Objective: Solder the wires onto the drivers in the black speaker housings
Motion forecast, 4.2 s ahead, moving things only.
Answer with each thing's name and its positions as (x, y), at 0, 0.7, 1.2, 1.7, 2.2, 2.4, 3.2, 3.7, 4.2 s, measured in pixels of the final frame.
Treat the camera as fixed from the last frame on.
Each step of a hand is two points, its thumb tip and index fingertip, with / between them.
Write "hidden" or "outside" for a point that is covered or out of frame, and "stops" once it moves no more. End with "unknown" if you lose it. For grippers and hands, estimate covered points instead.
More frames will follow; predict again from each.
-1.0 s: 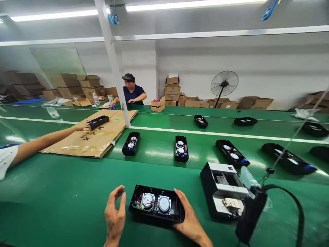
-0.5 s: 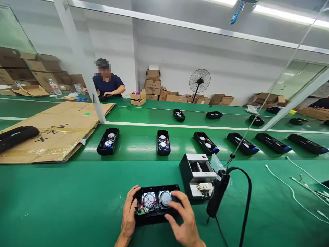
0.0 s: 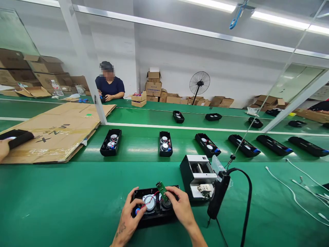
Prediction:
black speaker housing with two drivers: (156, 205) (159, 205) (157, 204) (158, 193) (158, 193) (157, 193) (158, 204) (160, 203) (162, 202)
black corded electric screwdriver: (218, 196) (218, 196) (218, 196) (218, 196) (218, 196) (218, 196) (217, 194) (251, 195) (213, 202)
left hand: (143, 205)/(143, 204) (146, 221)/(148, 212) (143, 220)/(152, 213) (149, 204)/(142, 197) (149, 205)/(141, 194) (149, 204)/(142, 194) (149, 221)/(146, 218) (154, 216)/(148, 215) (157, 220)/(153, 217)
right hand: (165, 192)/(161, 193) (162, 215)/(150, 216) (156, 227)/(150, 220) (152, 204)/(149, 193) (152, 202)/(148, 192) (151, 201)/(148, 193) (208, 191)/(215, 189) (222, 183)/(230, 182) (190, 199)/(192, 196)

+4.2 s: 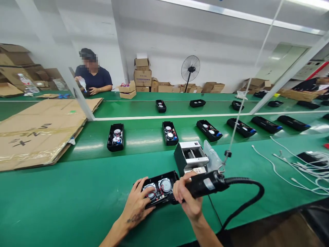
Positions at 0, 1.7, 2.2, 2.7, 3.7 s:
black speaker housing with two drivers: (158, 189) (162, 188) (161, 189) (157, 192) (152, 193)
black corded electric screwdriver: (200, 186) hidden hidden (195, 194) (211, 185)
left hand: (155, 205)/(151, 203) (154, 201)/(158, 192) (155, 203)/(158, 198) (152, 207)/(150, 204) (157, 201)/(155, 202)

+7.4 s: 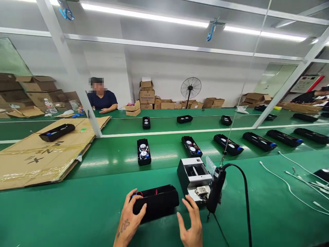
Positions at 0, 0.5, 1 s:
black speaker housing with two drivers: (154, 203) (154, 211) (155, 217)
left hand: (142, 202)/(142, 201) (145, 223)/(142, 224) (146, 230)/(145, 232)
right hand: (181, 212)/(182, 200) (168, 219)/(168, 216) (172, 228)/(168, 228)

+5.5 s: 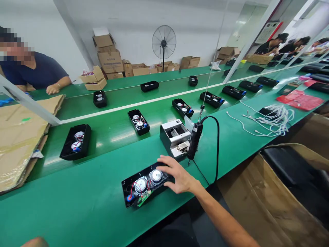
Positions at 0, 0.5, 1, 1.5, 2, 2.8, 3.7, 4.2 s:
black speaker housing with two drivers: (147, 183) (146, 184) (149, 183) (150, 185) (151, 174) (147, 175) (151, 183) (151, 175)
black corded electric screwdriver: (195, 141) (195, 141) (195, 141) (195, 141) (195, 141) (195, 141) (195, 141) (203, 147)
right hand: (164, 186)/(154, 172) (151, 174)/(147, 175) (153, 191)/(146, 196) (154, 196)/(148, 199) (150, 189)/(142, 186) (143, 187)/(139, 180) (192, 145)/(198, 138) (190, 147)/(194, 142)

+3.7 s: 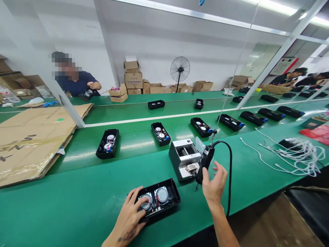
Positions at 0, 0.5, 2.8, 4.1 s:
black speaker housing with two drivers: (154, 200) (156, 191) (154, 193) (144, 196)
black corded electric screwdriver: (205, 165) (214, 170) (186, 188) hidden
left hand: (148, 217)/(145, 215) (150, 205)/(148, 205) (148, 209)/(149, 205) (156, 201)/(154, 203)
right hand: (203, 167)/(209, 160) (200, 168)/(204, 163) (166, 192)/(169, 179) unknown

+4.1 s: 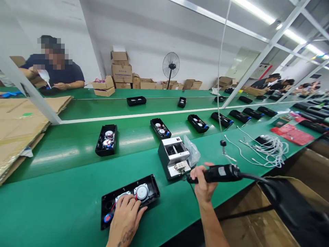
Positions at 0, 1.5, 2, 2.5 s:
left hand: (143, 204)/(142, 206) (148, 202)/(146, 205) (146, 203)/(148, 204) (145, 205)/(148, 201)

